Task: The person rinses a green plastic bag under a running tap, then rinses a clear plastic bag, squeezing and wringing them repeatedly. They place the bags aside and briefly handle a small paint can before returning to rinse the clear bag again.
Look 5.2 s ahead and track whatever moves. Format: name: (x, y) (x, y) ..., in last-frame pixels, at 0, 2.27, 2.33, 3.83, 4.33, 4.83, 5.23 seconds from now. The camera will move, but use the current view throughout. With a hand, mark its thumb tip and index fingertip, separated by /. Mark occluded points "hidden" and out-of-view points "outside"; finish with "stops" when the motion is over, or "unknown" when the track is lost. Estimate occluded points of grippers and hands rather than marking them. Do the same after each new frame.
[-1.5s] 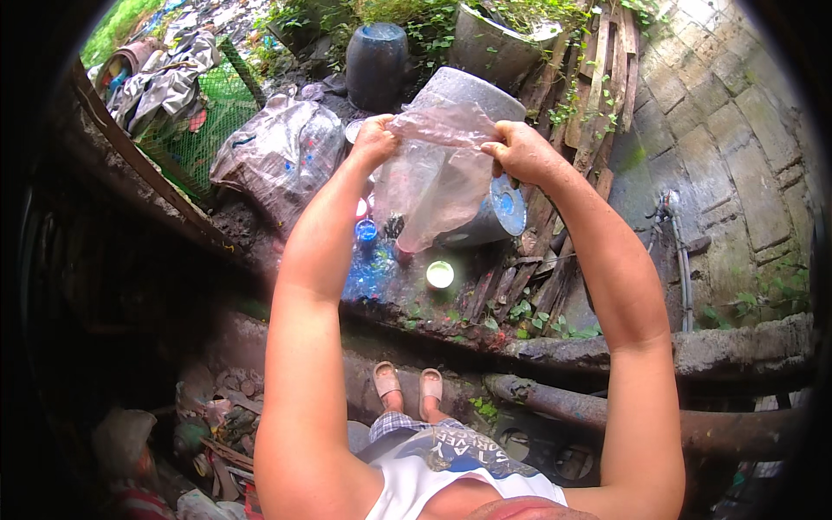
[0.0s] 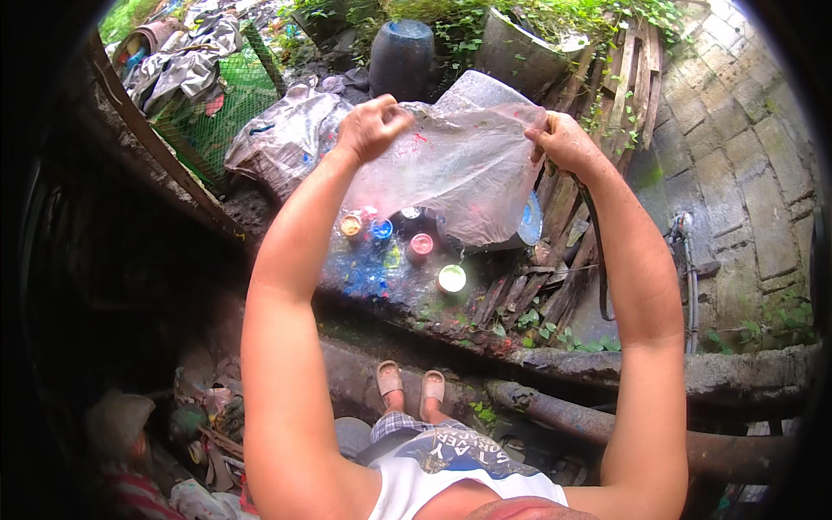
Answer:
clear plastic bag: (449, 175) (475, 183) (471, 184) (528, 195) (512, 191) (503, 188) (493, 176)
water hose with green tip: (602, 266) (573, 294) (571, 297) (599, 287) (611, 292) (605, 294) (597, 300)
left hand: (407, 123)/(397, 113) (454, 168)/(451, 165) (457, 160)/(457, 160) (506, 177)/(521, 198) (505, 190)/(518, 191) (512, 188)/(510, 189) (494, 169)/(488, 177)
right hand: (523, 132)/(529, 139) (513, 134)/(518, 139) (501, 143)/(508, 146) (547, 190)/(531, 186) (507, 194)/(506, 187) (507, 187)/(497, 180) (507, 218)/(510, 201)

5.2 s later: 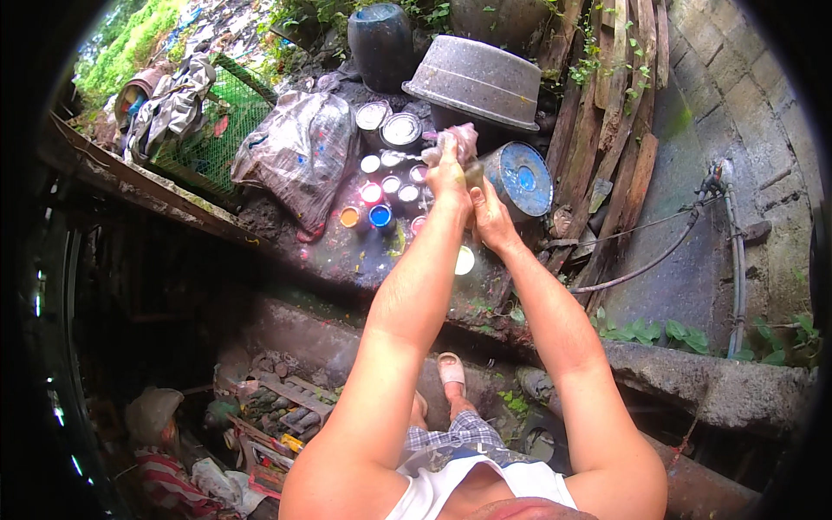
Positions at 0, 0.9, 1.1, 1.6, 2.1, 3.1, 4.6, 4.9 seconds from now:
clear plastic bag: (455, 143) (414, 137) (433, 144) (309, 175) (252, 289) hidden hidden hidden
water hose with green tip: (605, 285) (606, 291) (607, 293) (620, 315) (460, 232) (477, 192) (556, 271) (556, 277)
left hand: (450, 135)/(453, 146) (416, 137)/(406, 136) (424, 140)/(412, 143) (320, 176)/(309, 181) (252, 288)/(251, 291) (217, 501)/(212, 503) (379, 241)/(381, 236) (402, 205)/(400, 204)
right hand: (468, 189)/(483, 169) (448, 222)/(436, 195) (450, 210)/(445, 191) (475, 238)/(472, 228) (462, 240)/(458, 230) (475, 200)/(474, 189) (430, 208)/(428, 193) (430, 231)/(431, 219)

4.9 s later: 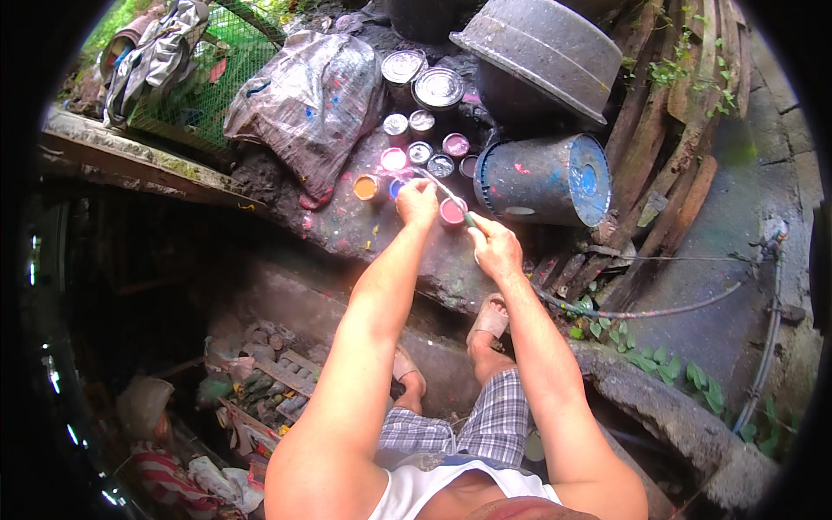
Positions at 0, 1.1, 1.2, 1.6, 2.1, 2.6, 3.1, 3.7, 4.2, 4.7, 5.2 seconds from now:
water hose with green tip: (611, 315) (611, 303) (610, 302) (610, 303) (609, 299) (604, 291) (575, 290) (619, 346) (637, 343) (642, 328) (644, 317)
clear plastic blue-paint jar with red label: (398, 191) (398, 191) (398, 191) (410, 194) (430, 219) (419, 221) (416, 191) (438, 160) (403, 194) (378, 207) (393, 207)
left hand: (432, 185)/(429, 183) (406, 215)/(399, 191) (401, 215)/(396, 196) (406, 213)/(402, 208) (419, 215)/(417, 203) (428, 243)/(392, 230) (416, 206)/(391, 179) (417, 141)/(388, 145) (345, 160)/(373, 166) (328, 177)/(355, 179) (344, 177)/(368, 184)
right hand: (471, 231)/(473, 213) (510, 230)/(513, 220) (511, 231)/(515, 221) (516, 235)/(518, 224) (517, 232)/(520, 221) (514, 233)/(516, 221) (453, 238)/(456, 224) (488, 229)/(486, 209) (502, 196)/(504, 207) (480, 199)/(486, 209) (478, 193)/(485, 199)

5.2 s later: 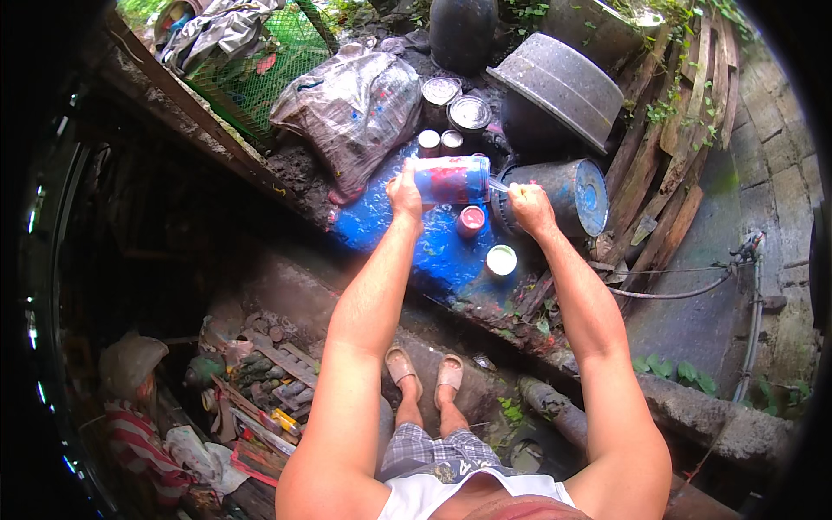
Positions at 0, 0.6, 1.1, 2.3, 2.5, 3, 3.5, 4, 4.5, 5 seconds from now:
water hose with green tip: (640, 295) (644, 292) (651, 294) (649, 309) (640, 302) (644, 325) (644, 330) (638, 337) (636, 333) (633, 319)
clear plastic blue-paint jar with red label: (451, 181) (472, 178) (468, 174) (458, 179) (448, 174) (460, 153) (452, 198) (463, 225) (462, 231) (477, 230)
left hand: (407, 158)/(421, 170) (435, 160)/(434, 163) (444, 176)/(436, 159) (436, 179)/(416, 170) (451, 177)/(407, 155) (456, 140)/(415, 139) (417, 194)/(436, 185) (434, 223)/(452, 218) (438, 226)/(452, 226) (457, 216)/(479, 229)
right hand: (509, 189)/(511, 198) (512, 184)/(512, 185) (516, 180)/(518, 180) (524, 176)/(521, 188) (513, 189)/(505, 192) (519, 209)/(515, 193) (498, 201)/(496, 198) (498, 214)/(498, 214) (485, 219)/(486, 217) (485, 247)/(492, 209)

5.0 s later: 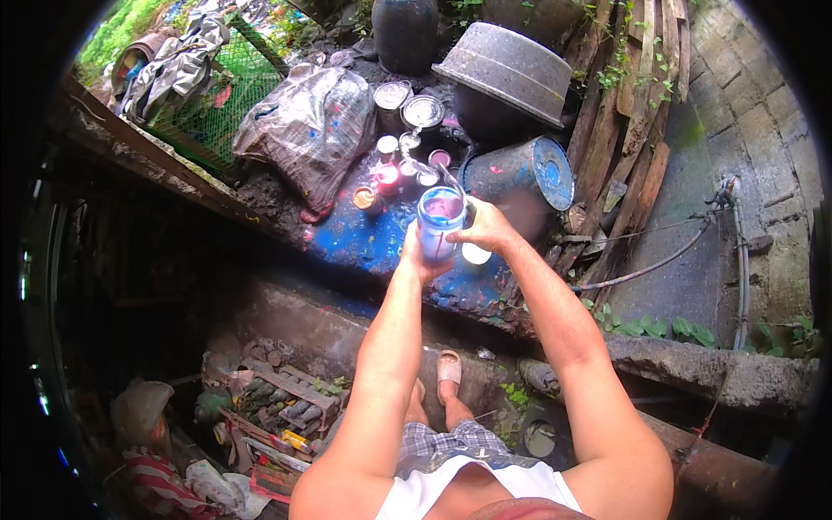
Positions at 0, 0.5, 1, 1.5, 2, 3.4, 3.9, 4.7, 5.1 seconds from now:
water hose with green tip: (608, 283) (608, 276) (619, 286) (641, 288) (633, 301) (624, 305) (623, 307) (614, 287) (631, 292)
clear plastic blue-paint jar with red label: (439, 225) (442, 203) (439, 189) (458, 192) (459, 210) (449, 219) (443, 218) (432, 214) (472, 171)
left hand: (417, 215)/(441, 224) (463, 215)/(430, 193) (428, 172)/(435, 174) (483, 201)/(447, 160) (479, 220)/(437, 189) (458, 228)/(432, 199) (438, 234)/(428, 201) (441, 195)/(444, 195) (461, 145)/(472, 150)
right hand: (447, 240)/(448, 203) (450, 202)/(464, 184) (458, 212)/(450, 197) (482, 169)/(478, 167) (475, 196)/(477, 196) (459, 219)/(461, 219) (466, 217)/(469, 218) (456, 215)/(465, 228) (484, 196)/(485, 203)

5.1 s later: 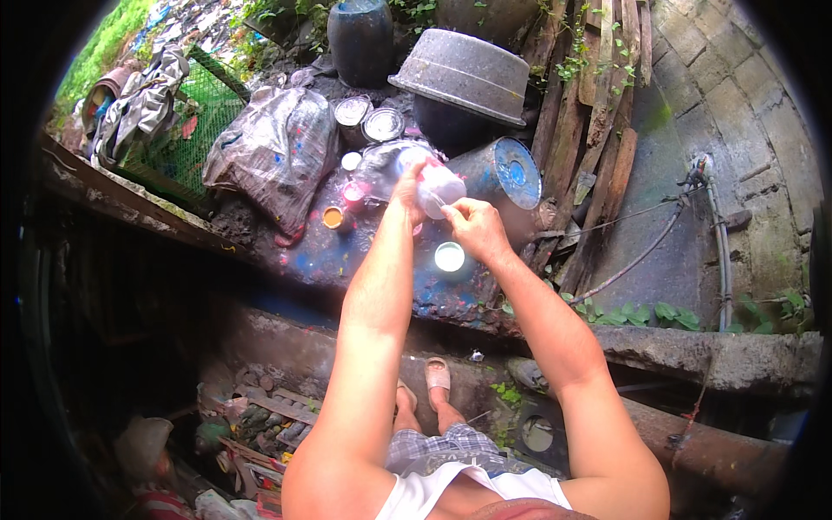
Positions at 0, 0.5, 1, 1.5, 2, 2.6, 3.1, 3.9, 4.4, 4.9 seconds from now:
water hose with green tip: (602, 289) (603, 289) (599, 296) (596, 296) (596, 292) (592, 292) (604, 293) (598, 306) (593, 307) (589, 308)
clear plastic blue-paint jar with red label: (433, 183) (413, 200) (411, 224) (413, 232) (405, 215) (404, 224) (411, 215) (416, 236) (414, 241) (401, 242)
left hand: (419, 158)/(431, 163) (420, 214)/(396, 180) (425, 235)/(399, 205) (429, 246)/(396, 210) (388, 198)/(397, 197) (386, 208)/(403, 203) (419, 235)/(395, 197) (441, 251)/(401, 226) (438, 253)/(401, 229) (413, 249)/(384, 228)
right hand: (443, 210)/(446, 216) (439, 215)/(436, 202) (423, 231)/(417, 224) (423, 238)/(426, 218) (426, 230)/(428, 228) (439, 223)/(437, 217) (444, 222)/(445, 216) (437, 233)/(438, 229) (426, 244)/(426, 236) (422, 256)/(424, 250)

